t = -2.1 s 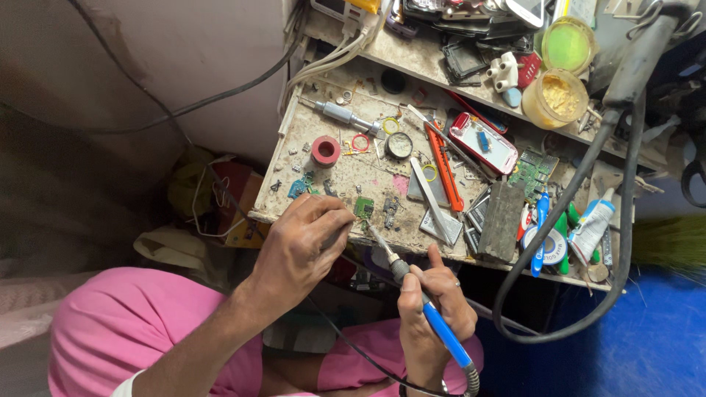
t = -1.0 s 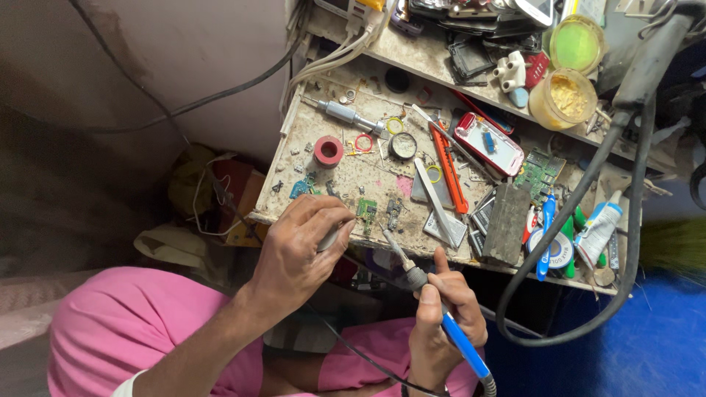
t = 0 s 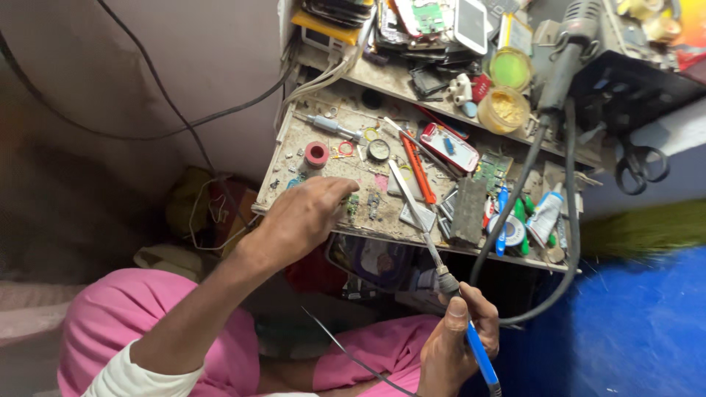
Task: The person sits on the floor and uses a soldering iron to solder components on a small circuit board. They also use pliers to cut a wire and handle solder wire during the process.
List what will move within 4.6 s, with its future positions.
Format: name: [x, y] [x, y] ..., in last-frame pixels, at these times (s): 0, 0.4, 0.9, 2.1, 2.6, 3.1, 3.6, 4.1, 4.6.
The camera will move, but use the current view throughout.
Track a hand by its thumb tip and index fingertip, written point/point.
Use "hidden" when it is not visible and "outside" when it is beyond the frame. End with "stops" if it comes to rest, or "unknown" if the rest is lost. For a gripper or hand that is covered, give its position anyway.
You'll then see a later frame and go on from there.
blue soldering iron: [463, 314] [468, 319] [460, 315] [442, 307] [440, 305] [416, 290] [411, 289] [416, 303] [423, 309]
small silver battery with thin wires: hidden hidden hidden hidden hidden hidden [320, 273] [307, 279] [293, 285]
left hand: [341, 205]/[354, 183] [355, 194]/[361, 165] [344, 187]/[345, 155] [343, 219]/[345, 203] [331, 201]/[326, 192] [360, 262]/[358, 253] [353, 270]/[354, 263] [339, 286]/[340, 274] [306, 258]/[314, 265]
right hand: [456, 302]/[466, 289] [461, 305]/[470, 293] [451, 299]/[460, 289] [431, 294]/[438, 284] [430, 294]/[436, 284] [392, 287]/[411, 264] [391, 281]/[403, 262] [399, 296]/[412, 276] [407, 304]/[419, 284]

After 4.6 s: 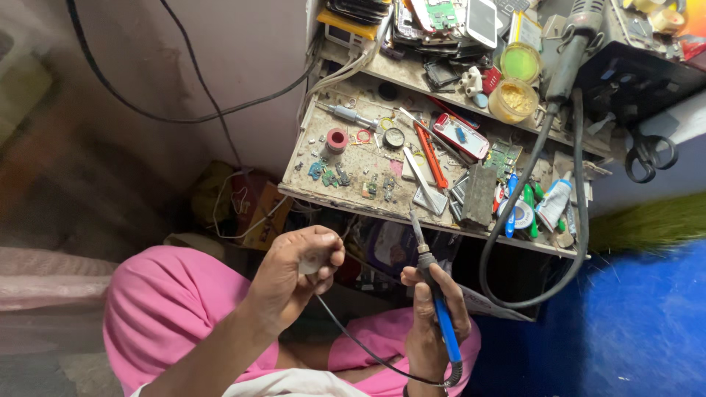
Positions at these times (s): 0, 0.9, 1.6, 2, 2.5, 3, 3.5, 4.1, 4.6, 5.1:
blue soldering iron: [435, 289] [450, 269] [433, 182] [431, 178] [445, 181] [449, 230] [426, 257] [440, 254] [427, 218] [385, 245]
small silver battery with thin wires: [313, 261] [340, 184] hidden hidden hidden hidden [349, 201] [336, 202] [326, 229] hidden
left hand: [326, 237]/[333, 244] [355, 179]/[352, 175] [378, 142]/[377, 142] [373, 142]/[375, 142] [379, 140]/[376, 140] [369, 167]/[361, 168] [360, 191]/[357, 184] [356, 187]/[351, 180] [360, 226]/[358, 225] [378, 266]/[372, 283]
right hand: [419, 284]/[431, 265] [440, 259]/[453, 239] [419, 169]/[427, 157] [415, 168]/[425, 156] [433, 168]/[438, 156] [436, 217]/[442, 206] [414, 242]/[420, 230] [422, 238]/[434, 230] [413, 197]/[430, 186] [380, 240]/[375, 212]

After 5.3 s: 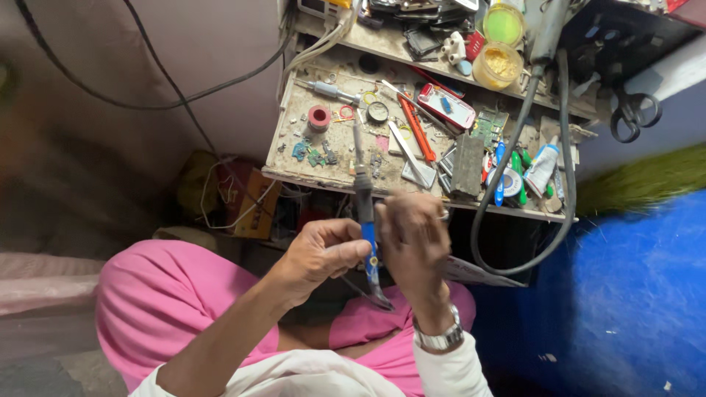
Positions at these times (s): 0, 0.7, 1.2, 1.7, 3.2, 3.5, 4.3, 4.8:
blue soldering iron: [366, 221] [338, 219] [341, 223] [346, 225] [473, 244] [444, 235] [422, 240] [437, 227]
small silver battery with thin wires: hidden hidden hidden hidden [304, 223] [308, 208] [307, 224] [312, 212]
left hand: [364, 245]/[363, 252] [345, 246]/[350, 239] [346, 249]/[351, 242] [346, 250]/[351, 251] [328, 217]/[341, 213] [335, 205]/[341, 197] [336, 222]/[340, 216] [339, 210]/[339, 202]
right hand: [383, 212]/[394, 187] [359, 259]/[368, 246] [357, 260]/[367, 251] [378, 250]/[380, 231] [460, 226]/[482, 224] [428, 212]/[443, 205] [409, 213]/[414, 202] [419, 206]/[438, 199]

